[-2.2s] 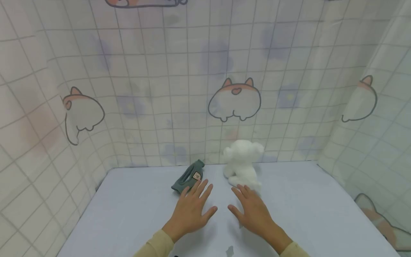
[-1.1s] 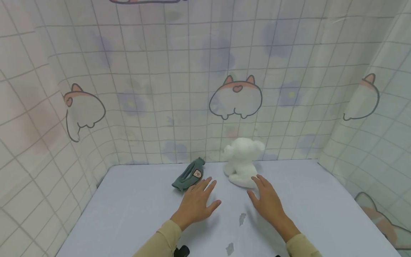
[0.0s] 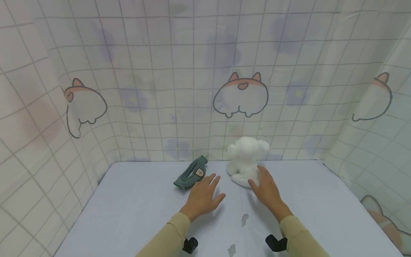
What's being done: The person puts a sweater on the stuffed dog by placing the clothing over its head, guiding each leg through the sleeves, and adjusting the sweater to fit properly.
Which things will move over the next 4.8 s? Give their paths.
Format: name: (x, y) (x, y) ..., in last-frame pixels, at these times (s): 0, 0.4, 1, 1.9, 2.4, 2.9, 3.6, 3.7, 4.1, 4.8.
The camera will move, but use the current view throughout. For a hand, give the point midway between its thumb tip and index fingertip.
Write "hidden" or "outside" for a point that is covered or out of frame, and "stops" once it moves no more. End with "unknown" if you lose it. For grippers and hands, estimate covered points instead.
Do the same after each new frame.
white stuffed dog: (246, 161) (246, 161) (245, 161) (247, 163) (245, 166) (242, 169) (240, 172) (240, 172) (238, 171) (235, 168)
left hand: (221, 183) (221, 182) (221, 181) (221, 180) (220, 176) (219, 172) (224, 176) (223, 176) (223, 175) (220, 173)
right hand: (251, 171) (248, 168) (247, 166) (251, 169) (248, 171) (244, 173) (240, 176) (239, 176) (236, 176) (236, 176)

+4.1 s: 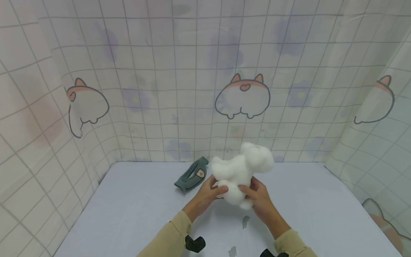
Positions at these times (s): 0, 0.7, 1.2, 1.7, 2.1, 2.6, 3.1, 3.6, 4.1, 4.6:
white stuffed dog: (240, 172) (237, 170) (236, 167) (240, 170) (244, 172) (244, 173) (236, 177) (228, 175) (226, 171) (234, 172)

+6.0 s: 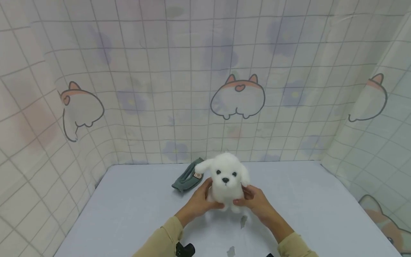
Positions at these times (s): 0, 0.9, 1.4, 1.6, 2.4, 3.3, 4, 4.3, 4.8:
white stuffed dog: (226, 183) (224, 191) (223, 194) stops
small green sweater: (188, 176) (188, 176) (188, 176) (188, 176) (188, 176) (193, 171) (195, 172) (198, 167) (204, 156)
left hand: (220, 187) (217, 193) (216, 195) (215, 196) (200, 181) (187, 178) (188, 176) (190, 168) (194, 159)
right hand: (233, 189) (230, 195) (230, 197) (232, 198) (240, 185) (243, 187) (244, 184) (244, 180) (244, 176)

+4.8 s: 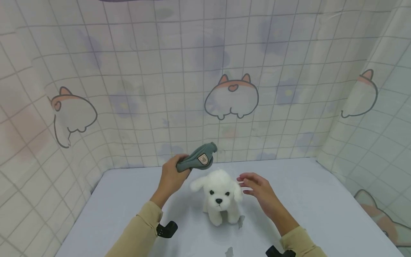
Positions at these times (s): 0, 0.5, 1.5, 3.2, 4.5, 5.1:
small green sweater: (198, 158) (211, 158) (222, 168) (224, 183) (219, 193) (219, 197)
left hand: (189, 160) (200, 161) (213, 166) (211, 166) (213, 177) (213, 181)
right hand: (240, 176) (237, 171) (240, 165) unknown

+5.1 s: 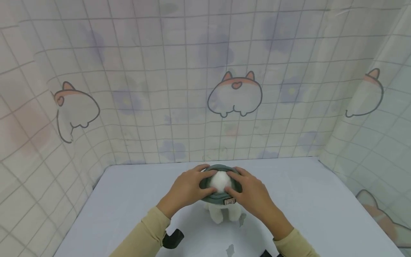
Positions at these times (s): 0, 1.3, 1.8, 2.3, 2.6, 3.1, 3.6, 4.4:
white stuffed dog: (222, 190) (218, 190) (217, 191) (216, 190) (216, 192) (217, 194) stops
small green sweater: (222, 195) (220, 199) (220, 201) (220, 200) (220, 205) (235, 191) stops
right hand: (225, 178) (225, 181) (226, 182) (225, 181) (225, 183) (228, 184) (228, 185) (226, 187)

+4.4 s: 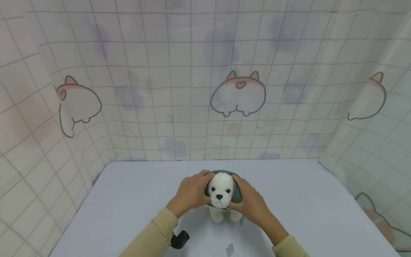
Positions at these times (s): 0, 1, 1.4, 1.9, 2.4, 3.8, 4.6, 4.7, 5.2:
small green sweater: (236, 193) (239, 198) (241, 199) (210, 196) (208, 196) (223, 204) (223, 185) stops
right hand: (228, 186) (230, 192) (230, 193) (232, 194) (232, 192) (228, 193) (230, 187) stops

